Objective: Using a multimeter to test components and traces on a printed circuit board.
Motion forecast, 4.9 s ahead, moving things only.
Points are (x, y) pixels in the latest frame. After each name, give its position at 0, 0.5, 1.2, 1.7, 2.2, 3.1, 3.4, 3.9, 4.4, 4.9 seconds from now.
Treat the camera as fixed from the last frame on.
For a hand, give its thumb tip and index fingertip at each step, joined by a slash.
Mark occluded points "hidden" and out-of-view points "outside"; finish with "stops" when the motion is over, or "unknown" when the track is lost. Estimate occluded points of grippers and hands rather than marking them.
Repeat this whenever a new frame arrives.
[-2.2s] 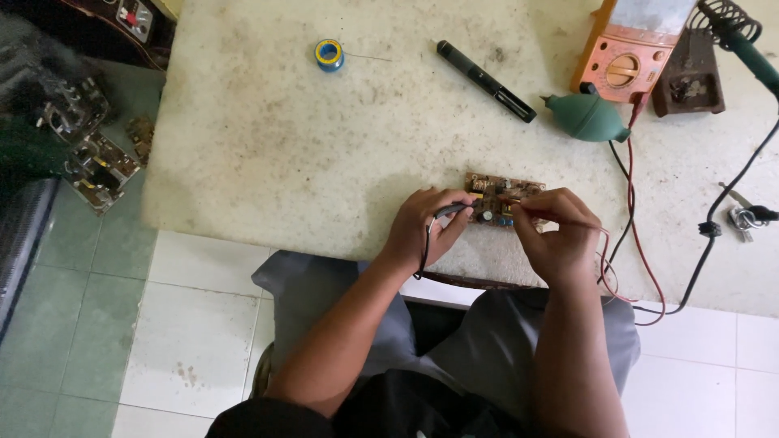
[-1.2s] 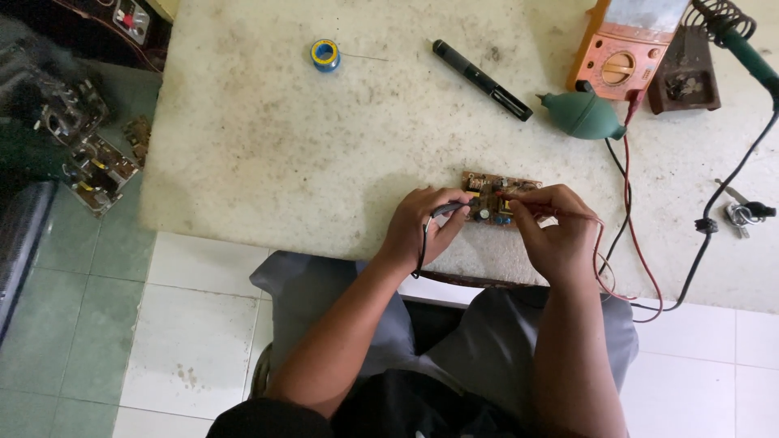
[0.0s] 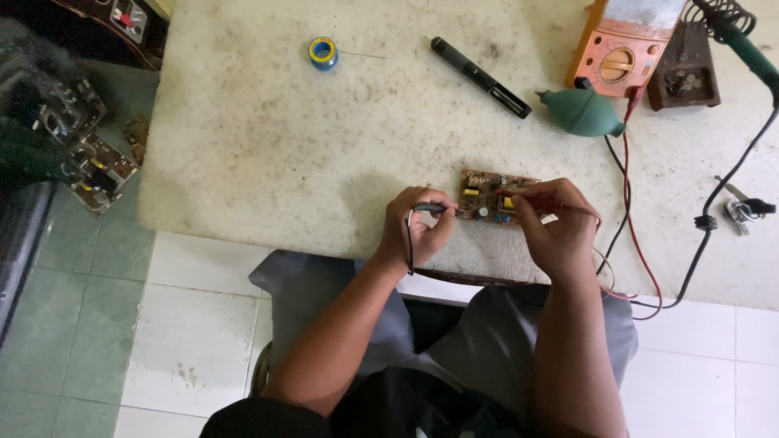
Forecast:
red multimeter probe: (531, 200) (531, 199) (531, 200) (551, 208) (537, 215) stops
right hand: (515, 196)/(522, 194) (515, 194)/(522, 193) (515, 194)/(524, 193) (527, 200)/(537, 203) (520, 209)/(522, 212) (523, 217)/(529, 215) stops

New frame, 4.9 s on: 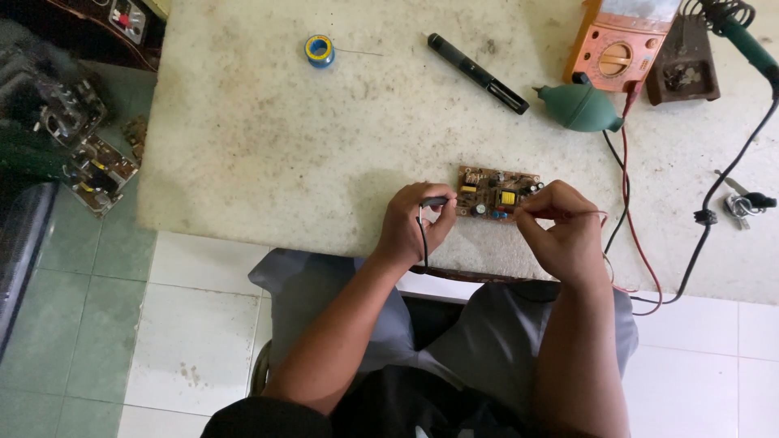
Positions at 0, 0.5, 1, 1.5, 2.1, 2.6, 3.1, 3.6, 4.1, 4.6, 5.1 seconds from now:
red multimeter probe: (542, 213) (547, 211) (588, 206) (581, 206) (569, 204) (563, 201) (562, 198) (580, 214) (566, 213) stops
right hand: (516, 211)/(525, 209) (520, 212)/(528, 208) (586, 203)/(598, 205) (579, 204)/(585, 206) (558, 201)/(569, 204) (559, 196)/(569, 199) (563, 192)/(573, 194) (573, 209)/(584, 212) (557, 209)/(568, 211) stops

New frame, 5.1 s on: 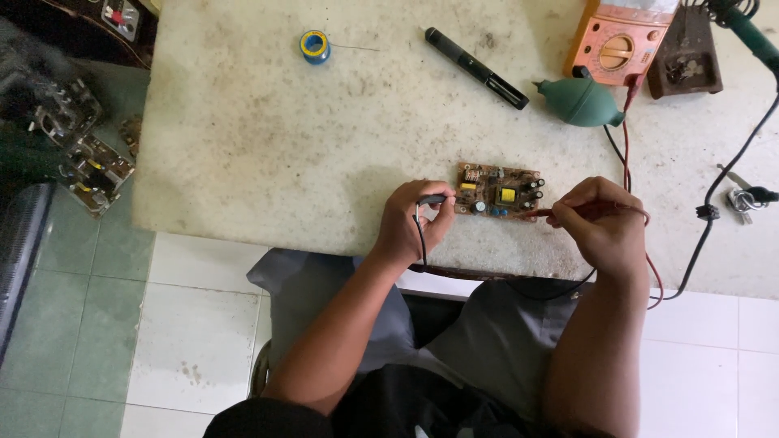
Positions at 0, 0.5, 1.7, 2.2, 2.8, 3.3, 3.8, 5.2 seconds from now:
red multimeter probe: (565, 212) (567, 211) (565, 210) (565, 210) (565, 210) (566, 210) (570, 198) (528, 209)
right hand: (556, 209)/(567, 212) (554, 208)/(561, 213) (554, 207)/(563, 211) (555, 209)/(563, 211) (554, 208)/(563, 211) (554, 209)/(561, 210) (549, 205)/(578, 200) (514, 207)/(518, 205)

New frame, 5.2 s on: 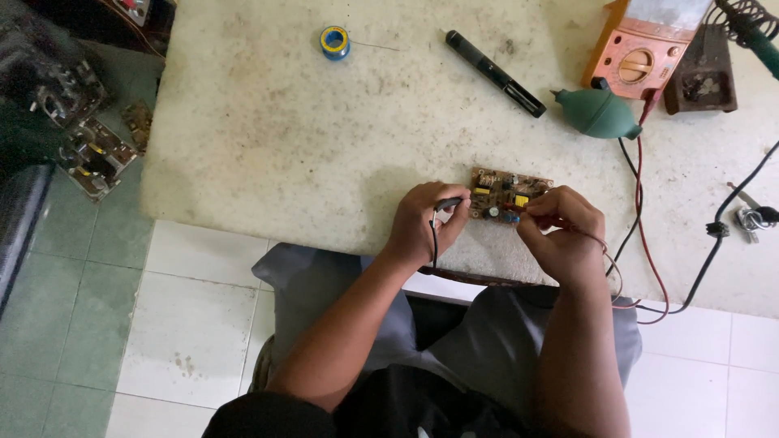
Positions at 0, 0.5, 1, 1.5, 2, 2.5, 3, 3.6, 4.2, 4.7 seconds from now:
left hand: (467, 200)/(468, 201) (465, 200)/(470, 201) (466, 200)/(470, 200) (479, 205)/(486, 197) (480, 208)/(484, 200) (480, 205)/(483, 199) (480, 205)/(484, 197) (479, 206)/(485, 197) (478, 203)/(486, 195) (482, 201)/(491, 193)

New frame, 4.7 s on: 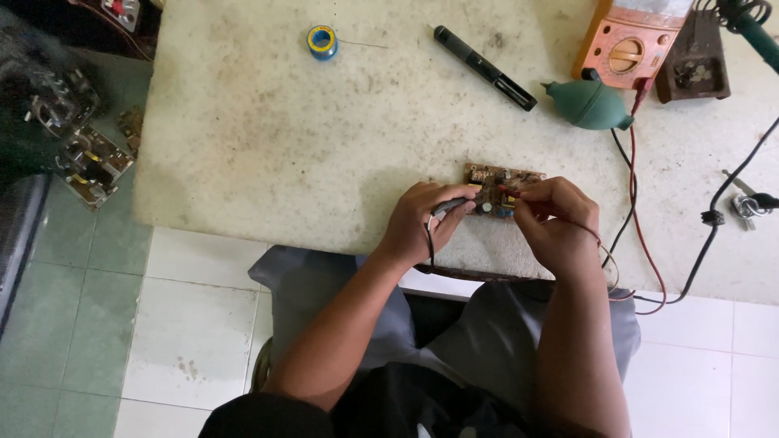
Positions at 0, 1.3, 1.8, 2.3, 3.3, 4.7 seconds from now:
red multimeter probe: (532, 201) (532, 201) (532, 201) (532, 202) (534, 196) (536, 221)
right hand: (519, 201)/(523, 198) (521, 201)/(523, 196) (517, 202)/(521, 196) (518, 201)/(522, 196) (518, 191)/(521, 188) (518, 220)/(524, 218)

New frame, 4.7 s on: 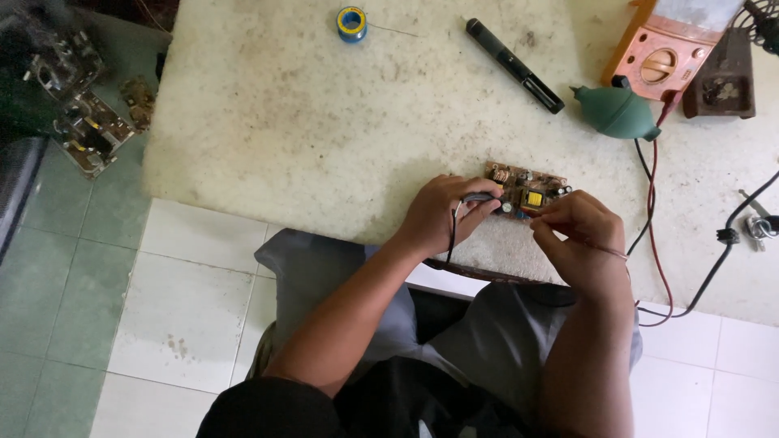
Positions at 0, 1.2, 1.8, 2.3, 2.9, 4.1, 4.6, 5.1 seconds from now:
black multimeter probe: (480, 196) (484, 220) (485, 219) (484, 219) (484, 221) (486, 239) stops
left hand: (497, 201)/(500, 195) (504, 223)/(508, 217) (505, 221)/(510, 214) (504, 223)/(511, 216) (504, 222)/(508, 218) (512, 235)/(511, 233) (511, 231)/(515, 228) (511, 230)/(514, 226)

